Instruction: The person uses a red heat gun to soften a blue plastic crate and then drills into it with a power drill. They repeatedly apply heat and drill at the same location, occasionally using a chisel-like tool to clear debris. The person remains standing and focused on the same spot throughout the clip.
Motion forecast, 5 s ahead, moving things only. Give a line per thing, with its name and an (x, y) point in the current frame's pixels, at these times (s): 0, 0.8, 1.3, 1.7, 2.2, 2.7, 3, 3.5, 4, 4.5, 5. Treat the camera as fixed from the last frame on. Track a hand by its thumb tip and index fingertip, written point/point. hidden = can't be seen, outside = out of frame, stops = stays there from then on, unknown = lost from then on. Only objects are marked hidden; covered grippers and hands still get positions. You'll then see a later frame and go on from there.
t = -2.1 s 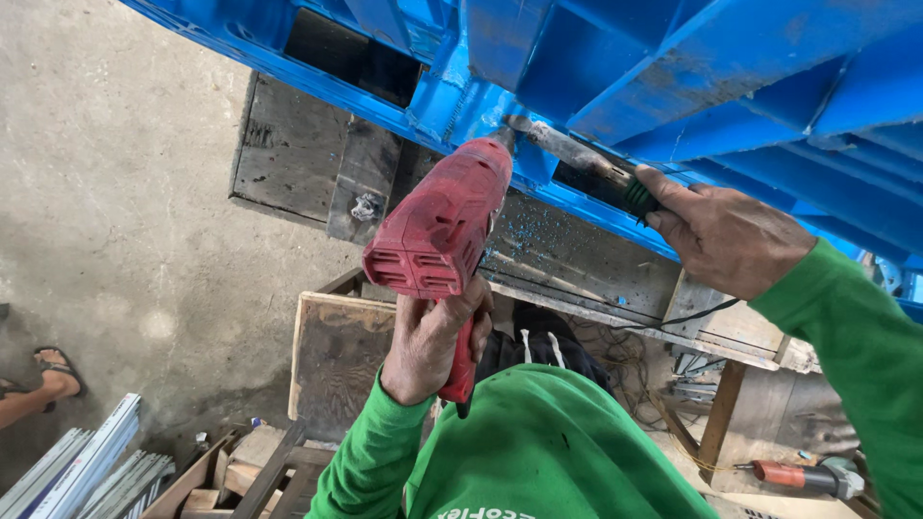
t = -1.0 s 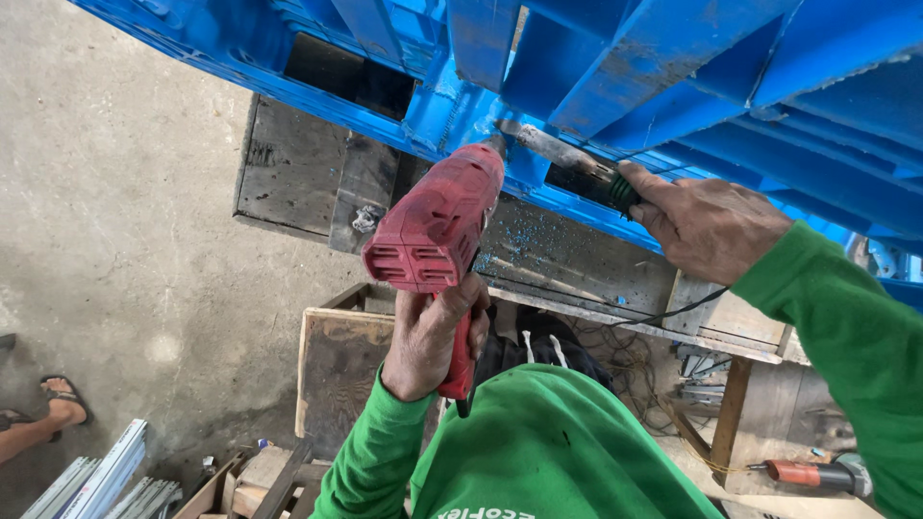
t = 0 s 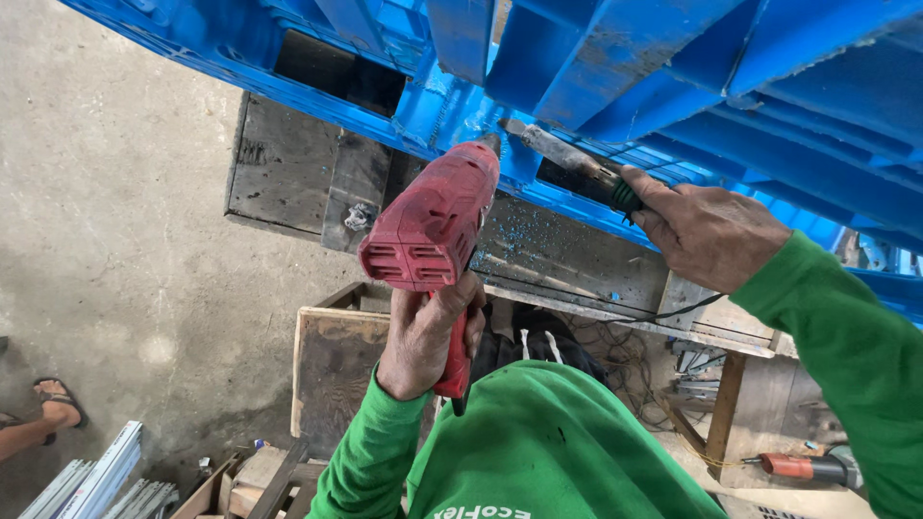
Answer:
green-handled soldering iron with chisel tip: (586, 164) (579, 172) (591, 174) (590, 173) (599, 164) (596, 166) (591, 175) (582, 173) (590, 179) (588, 194) (588, 186)
right hand: (633, 223)/(628, 167) (628, 228)/(617, 174) (644, 235)/(636, 183) (642, 235)/(637, 181) (644, 223)/(642, 170) (638, 224)/(636, 170) (636, 227)/(632, 180) (634, 233)/(625, 183) (641, 240)/(636, 185) (639, 252)/(627, 194) (642, 255)/(629, 189)

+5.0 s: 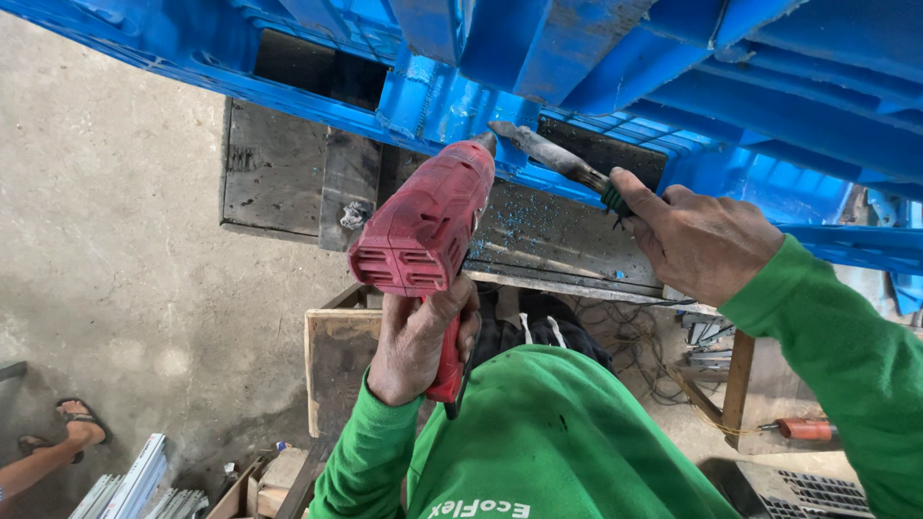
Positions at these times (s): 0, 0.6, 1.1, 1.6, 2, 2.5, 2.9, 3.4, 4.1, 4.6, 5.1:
red heat gun: (427, 219) (429, 224) (433, 215) (436, 213) (433, 214) (431, 215) (433, 217) (432, 215) (431, 221) (433, 216) (476, 197)
green-handled soldering iron with chisel tip: (577, 169) (581, 170) (586, 184) (588, 188) (589, 186) (592, 183) (596, 182) (593, 202) (572, 222) (589, 182) (618, 155)
left hand: (459, 286)/(467, 297) (463, 293)/(470, 307) (457, 289)/(460, 288) (454, 289)/(459, 286) (455, 286)/(459, 295) (455, 289)/(460, 300) (456, 293)/(460, 300) (452, 294)/(461, 304) (450, 300)/(459, 295) (457, 293)/(465, 303) (505, 270)/(499, 261)
right hand: (637, 235)/(619, 168) (634, 230)/(628, 170) (645, 248)/(634, 189) (644, 261)/(633, 192) (645, 255)/(632, 190) (635, 261)/(633, 192) (642, 252)/(634, 187) (637, 275)/(633, 207) (607, 300)/(609, 238) (633, 260)/(629, 194) (677, 217)/(666, 168)

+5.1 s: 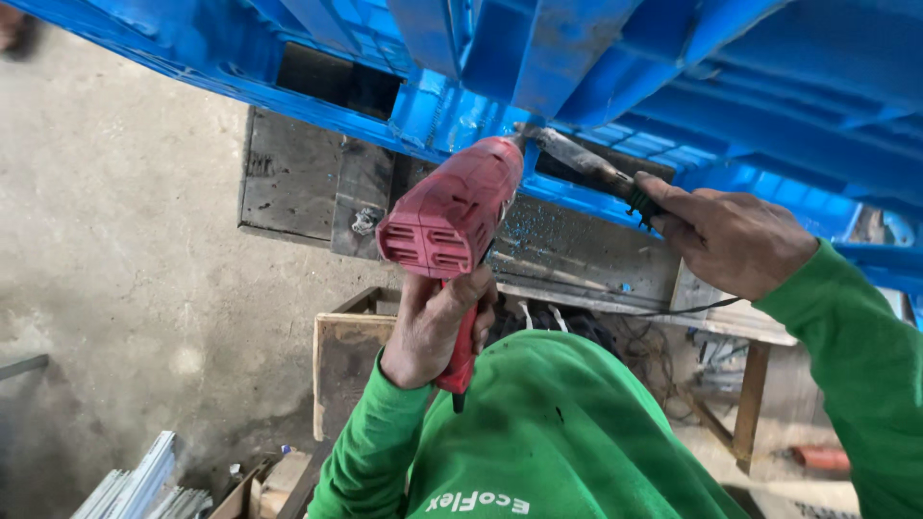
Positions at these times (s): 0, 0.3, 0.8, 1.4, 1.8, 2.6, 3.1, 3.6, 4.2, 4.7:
red heat gun: (453, 209) (475, 209) (480, 209) (480, 206) (481, 207) (484, 207) (482, 207) (480, 222) (478, 209) (457, 230)
green-handled soldering iron with chisel tip: (600, 169) (614, 155) (624, 153) (624, 149) (625, 146) (626, 152) (638, 150) (597, 155) (661, 114) (614, 152)
left hand: (479, 278)/(477, 270) (508, 268)/(506, 272) (516, 270)/(516, 272) (515, 271)/(514, 274) (515, 272)/(515, 275) (524, 269)/(526, 283) (519, 272)/(516, 270) (506, 279)/(504, 253) (505, 257)/(513, 222) (491, 281)/(504, 261)
right hand: (657, 229)/(648, 181) (672, 210)/(661, 167) (685, 201)/(666, 164) (698, 207)/(677, 168) (675, 187)/(658, 151) (680, 200)/(658, 155) (688, 197)/(669, 152) (679, 203)/(660, 157) (710, 157)/(696, 126) (684, 208)/(668, 165)

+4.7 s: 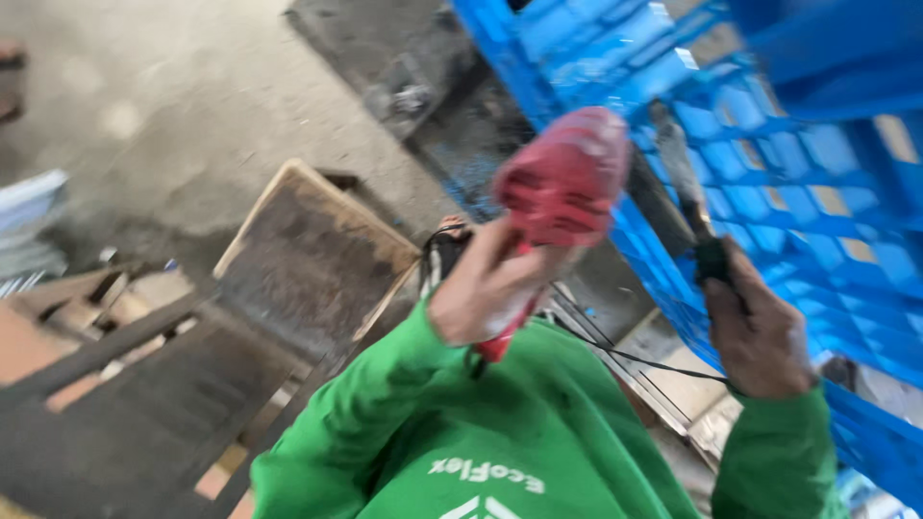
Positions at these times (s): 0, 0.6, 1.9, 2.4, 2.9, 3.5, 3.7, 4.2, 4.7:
red heat gun: (562, 185) (577, 191) stops
green-handled soldering iron with chisel tip: (694, 209) (682, 224) (693, 213) (705, 212) (702, 233) (716, 210) (706, 225) stops
left hand: (567, 253)/(579, 242) (587, 258)/(577, 257) (587, 264)/(578, 265) (588, 261)/(581, 259) (583, 268)/(576, 253) (580, 268)/(572, 257) (581, 266)/(572, 258) (585, 267)/(575, 255) (585, 265)/(570, 268)
right hand: (715, 293)/(728, 250) (711, 305)/(722, 258) (710, 294)/(718, 255) (719, 301)/(736, 254) (726, 313)/(740, 262) (732, 299)/(750, 244) (730, 304)/(743, 253) (716, 310)/(731, 263) (716, 307)/(731, 258)

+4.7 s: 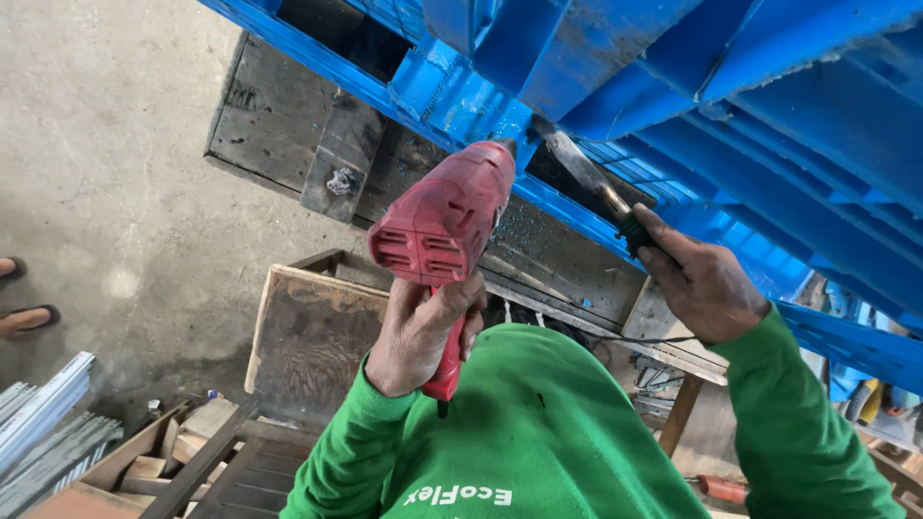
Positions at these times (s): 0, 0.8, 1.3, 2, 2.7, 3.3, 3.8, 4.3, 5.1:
red heat gun: (444, 216) (420, 207) (417, 202) (413, 210) (407, 220) (421, 225) (425, 227) (438, 226) (439, 230)
green-handled soldering iron with chisel tip: (601, 187) (576, 164) (568, 159) (570, 177) (565, 208) (587, 192) (587, 208) (591, 217) (565, 234)
left hand: (470, 282)/(471, 285) (447, 279)/(449, 260) (444, 273)/(447, 269) (436, 280)/(444, 287) (429, 291)/(435, 288) (439, 300)/(443, 302) (440, 306)/(445, 299) (444, 305)/(449, 298) (447, 308)/(451, 292)
right hand: (645, 258)/(640, 208) (624, 225)/(622, 179) (613, 223)/(611, 172) (619, 246)/(609, 183) (607, 277)/(601, 220) (627, 267)/(622, 210) (634, 283)/(626, 223) (624, 301)/(621, 230) (571, 317)/(592, 262)

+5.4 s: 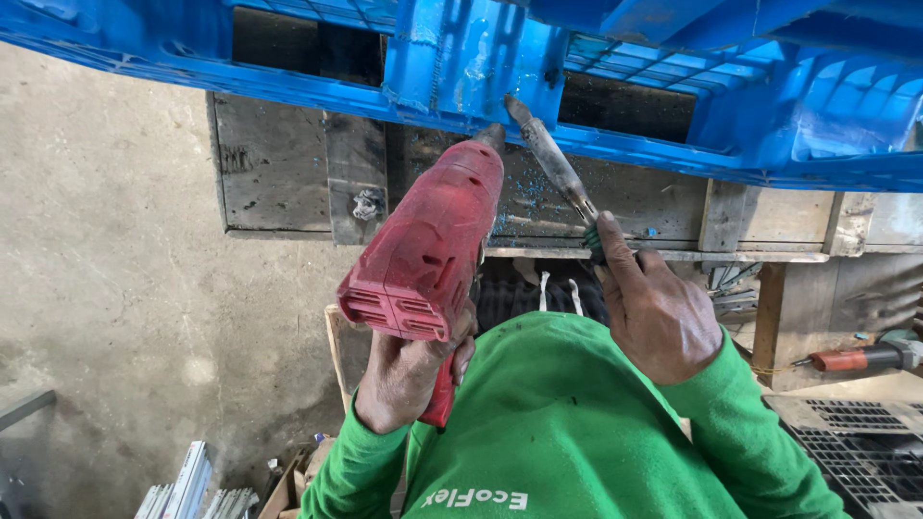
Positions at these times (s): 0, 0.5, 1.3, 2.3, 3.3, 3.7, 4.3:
red heat gun: (428, 241) (430, 245) (434, 254) (723, 352) (810, 347) (779, 295) (694, 266)
green-handled soldering iron with chisel tip: (570, 187) (566, 191) (560, 167) (789, 331) (883, 218) stops
left hand: (458, 329)/(463, 311) (455, 337)/(466, 313) (463, 345)/(468, 321) (696, 418)/(701, 378) (809, 428)/(774, 382) (820, 373)/(752, 316) (708, 371)/(678, 310)
right hand: (600, 281)/(607, 212) (602, 275)/(608, 214) (599, 259)/(600, 190) (830, 410)/(849, 378) outside (783, 385)/(771, 330) (660, 364)/(658, 316)

